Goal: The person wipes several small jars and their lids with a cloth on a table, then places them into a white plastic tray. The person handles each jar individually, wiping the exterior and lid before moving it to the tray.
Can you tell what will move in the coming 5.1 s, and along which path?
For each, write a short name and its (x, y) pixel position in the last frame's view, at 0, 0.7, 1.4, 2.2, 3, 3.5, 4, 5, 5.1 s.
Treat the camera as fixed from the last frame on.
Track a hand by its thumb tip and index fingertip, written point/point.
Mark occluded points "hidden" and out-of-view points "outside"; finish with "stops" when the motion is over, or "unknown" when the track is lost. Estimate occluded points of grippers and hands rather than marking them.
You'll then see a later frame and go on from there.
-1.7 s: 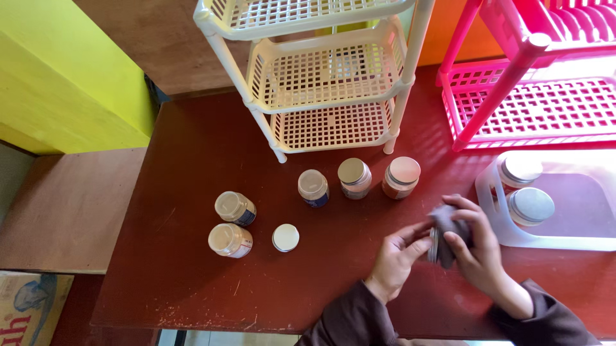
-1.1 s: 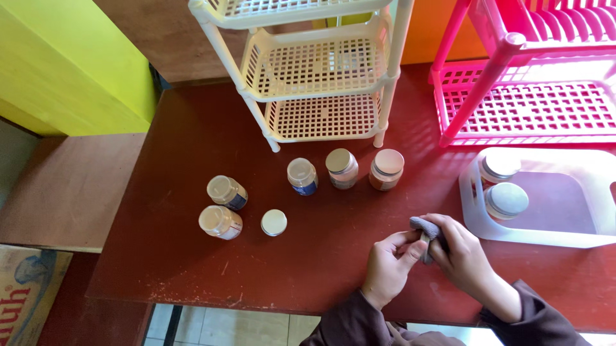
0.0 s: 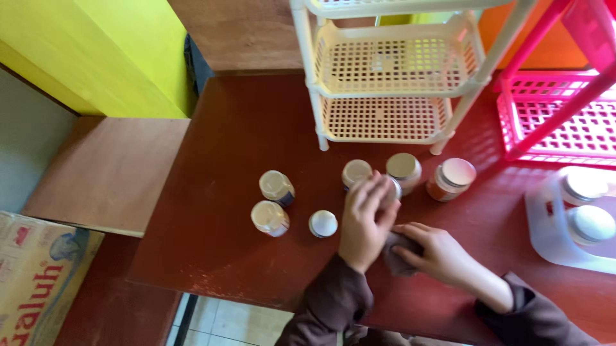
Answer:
grey cloth: (400, 254) (323, 213) stops
blue-label jar: (356, 177) (348, 184) (351, 184) (382, 222) stops
silver lid of blue-label jar: (390, 190) (353, 173) (359, 174) (397, 206) (398, 207) stops
left hand: (394, 203)/(385, 181) (364, 184)/(356, 158) (364, 198)/(346, 148) (389, 236)/(378, 176) (392, 238)/(385, 208) (385, 235)/(397, 218) (390, 235)/(388, 209) stops
right hand: (402, 253)/(398, 231) (357, 229)/(360, 218) (356, 191)/(351, 170) (403, 224)/(398, 209) (403, 222)/(395, 207) (412, 224)/(401, 217) (405, 224)/(399, 208) (400, 227)/(400, 200) (412, 222)/(400, 198)

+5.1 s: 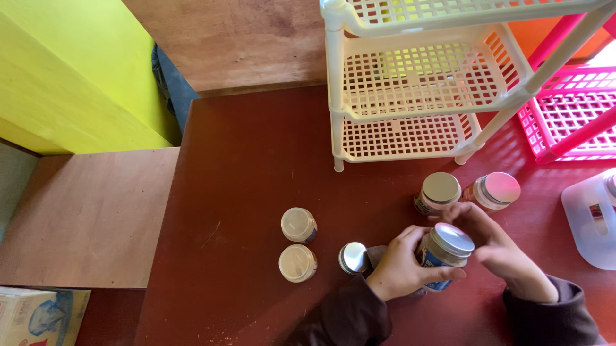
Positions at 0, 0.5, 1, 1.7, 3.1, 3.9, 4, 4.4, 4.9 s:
blue-label jar: (442, 260) (441, 260) (438, 260) (440, 262) (442, 259) (461, 269) (471, 276) (515, 281) outside
silver lid of blue-label jar: (453, 238) (450, 236) (446, 235) (450, 239) (449, 236) (465, 243) (477, 249) (516, 253) outside
left hand: (460, 277)/(439, 236) (458, 273)/(442, 238) (452, 268)/(444, 239) (458, 275)/(442, 238) (467, 278)/(438, 232) (477, 283)/(456, 237) (484, 290)/(480, 259) (539, 297)/(517, 248) outside/(612, 223)
right hand: (478, 253)/(449, 222) (484, 258)/(450, 221) (472, 252)/(441, 218) (457, 255)/(437, 218) (461, 254)/(448, 219) (465, 252)/(444, 231) (489, 263)/(445, 235) (532, 265)/(490, 237) outside

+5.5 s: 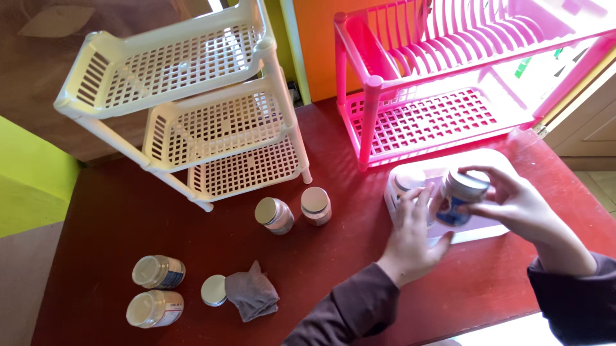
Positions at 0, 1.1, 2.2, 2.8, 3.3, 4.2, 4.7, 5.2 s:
blue-label jar: (459, 199) (434, 183) (450, 184) stops
silver lid of blue-label jar: (469, 180) (438, 174) (446, 177) (446, 177) (446, 177) hidden hidden hidden
white-and-red-label jar: (275, 216) (275, 216) (275, 216) (279, 223) (281, 232) (296, 252) stops
silver lid of white-and-red-label jar: (267, 210) (267, 210) (267, 210) (272, 215) (278, 224) (304, 234) (304, 235) (309, 236)
left hand: (452, 235)/(428, 184) (440, 240)/(431, 210) (293, 233)/(242, 207) (293, 235)/(272, 210) (292, 247)/(273, 220) (298, 277)/(288, 233) (296, 278)/(291, 236) (300, 273)/(284, 235)
right hand: (469, 208)/(462, 170) (435, 196)/(437, 165) (307, 232)/(293, 215) (277, 238)/(271, 220) (278, 244)/(279, 223) (312, 246)/(307, 235) (311, 245)/(307, 234) (307, 253)/(315, 227)

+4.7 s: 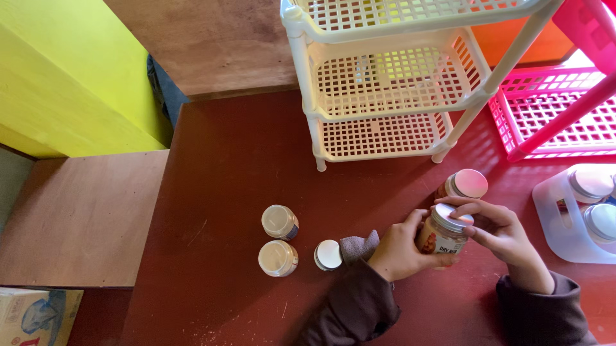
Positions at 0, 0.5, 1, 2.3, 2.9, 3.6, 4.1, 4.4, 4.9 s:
right hand: (463, 229)/(451, 216) (450, 237)/(456, 210) (475, 215)/(459, 193) (469, 237)/(450, 190) (467, 235)/(443, 202) (458, 232)/(449, 193) (455, 236)/(439, 202) (461, 237)/(441, 222) (443, 236)/(432, 218)

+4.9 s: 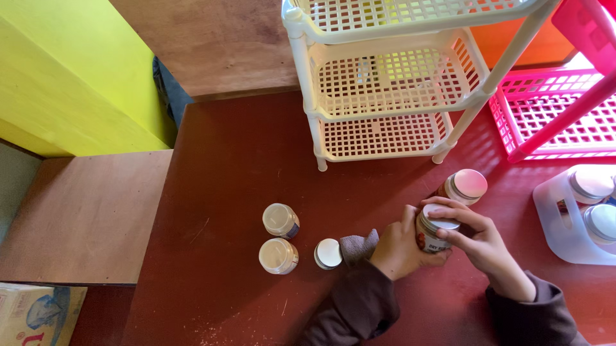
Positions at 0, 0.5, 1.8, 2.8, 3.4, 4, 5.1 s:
white-and-red-label jar: (435, 232) (442, 234) outside outside outside stops
silver lid of white-and-red-label jar: (440, 216) (446, 219) outside outside outside stops
orange-label jar: (461, 189) (461, 189) (461, 189) (461, 189) (461, 189) (461, 189) (479, 227)
silver lid of orange-label jar: (470, 183) (470, 183) (470, 183) (470, 183) (470, 183) (470, 183) (485, 205)
left hand: (449, 253)/(419, 213) (455, 258)/(424, 211) outside/(604, 217) outside outside (515, 197)/(490, 156) (498, 236)/(463, 191)
right hand: (441, 234)/(431, 216) (440, 234)/(438, 227) outside outside outside (598, 212)/(614, 187) (494, 219)/(473, 202)

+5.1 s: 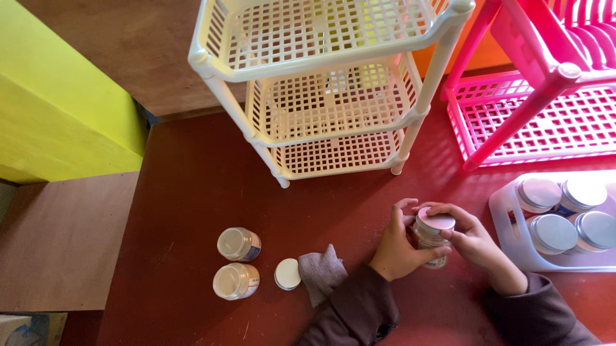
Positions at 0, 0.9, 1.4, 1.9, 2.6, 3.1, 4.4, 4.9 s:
orange-label jar: (432, 240) (429, 235) (430, 238) (435, 231) (433, 226) (435, 224) (429, 228) (433, 230)
silver lid of orange-label jar: (436, 218) (440, 210) (435, 217) (443, 204) stops
right hand: (444, 232)/(427, 213) (452, 222)/(441, 208) (436, 237)/(432, 217) (458, 214)/(444, 205) (447, 220)/(438, 201) (461, 208)/(447, 199) (455, 212)/(442, 205) (462, 211)/(447, 203)

